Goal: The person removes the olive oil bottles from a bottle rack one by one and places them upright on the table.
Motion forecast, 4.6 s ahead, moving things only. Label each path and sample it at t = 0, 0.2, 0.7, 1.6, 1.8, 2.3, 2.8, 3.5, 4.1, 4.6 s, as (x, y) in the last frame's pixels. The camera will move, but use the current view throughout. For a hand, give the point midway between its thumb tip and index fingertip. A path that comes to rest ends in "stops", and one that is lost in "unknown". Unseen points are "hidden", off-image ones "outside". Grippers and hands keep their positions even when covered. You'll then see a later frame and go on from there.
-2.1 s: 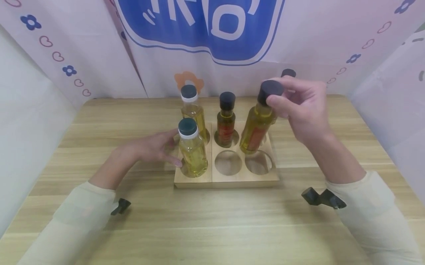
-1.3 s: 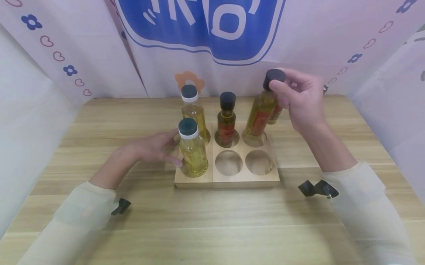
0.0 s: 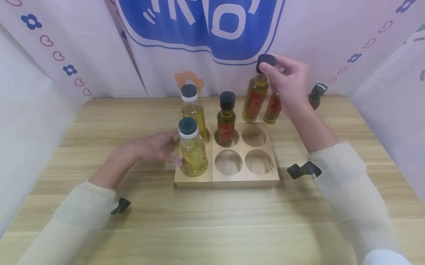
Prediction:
red-label olive oil bottle with black cap: (257, 91) (254, 88) (250, 92) (248, 96) stops
right hand: (255, 62) (252, 60) (245, 64) (242, 72) (243, 73) (245, 72) (250, 69) (246, 71) (228, 93) (221, 96)

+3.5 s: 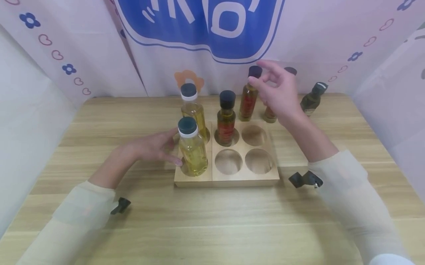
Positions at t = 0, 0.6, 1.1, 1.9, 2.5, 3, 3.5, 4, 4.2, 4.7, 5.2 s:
right hand: (246, 70) (228, 92) (221, 95) (220, 100) (218, 99) (219, 99) (219, 99) (220, 100) (219, 99) (221, 98) (223, 93)

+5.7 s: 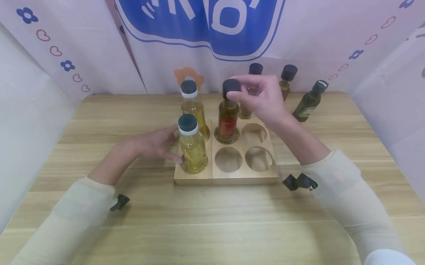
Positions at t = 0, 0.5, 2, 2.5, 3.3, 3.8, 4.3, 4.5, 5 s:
red-label olive oil bottle with black cap: (228, 112) (233, 105) (227, 86) (224, 92) (220, 94) stops
right hand: (223, 88) (228, 78) (219, 60) (216, 66) (213, 70) (213, 70) (216, 73) (216, 81) (238, 118)

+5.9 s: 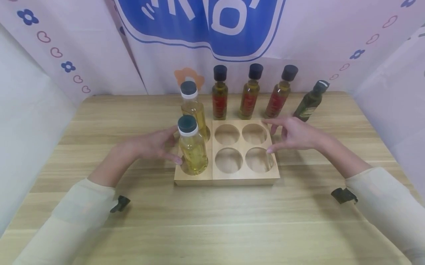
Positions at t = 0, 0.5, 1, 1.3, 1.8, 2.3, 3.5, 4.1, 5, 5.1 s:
left hand: (179, 141) (179, 141) (181, 142) (177, 142) (174, 127) (170, 113) (182, 91) (188, 98) stops

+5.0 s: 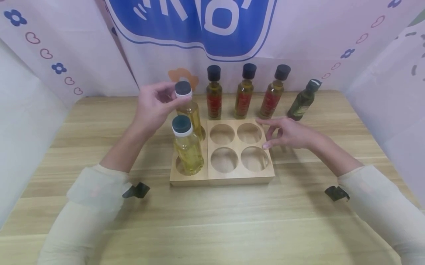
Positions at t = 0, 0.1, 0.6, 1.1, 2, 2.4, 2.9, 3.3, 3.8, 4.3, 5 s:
clear yellow oil bottle with green cap and white collar: (188, 111) (188, 111) (187, 108) (186, 104) (188, 97) (189, 95) (181, 87) (179, 85) (180, 87) (183, 91) (182, 93)
left hand: (182, 95) (183, 95) (183, 89) (182, 85) (178, 79) (181, 74) (175, 55) (172, 54) (174, 57) (178, 68) (177, 72)

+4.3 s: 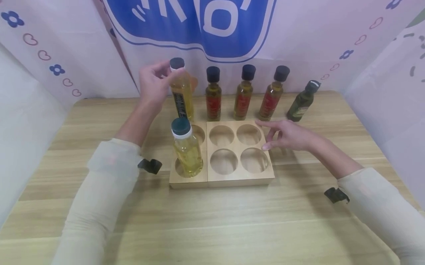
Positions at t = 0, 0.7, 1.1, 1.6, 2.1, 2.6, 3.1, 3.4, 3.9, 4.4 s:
left hand: (177, 69) (176, 73) (175, 75) (159, 63) (173, 84) (178, 111) (182, 133) stops

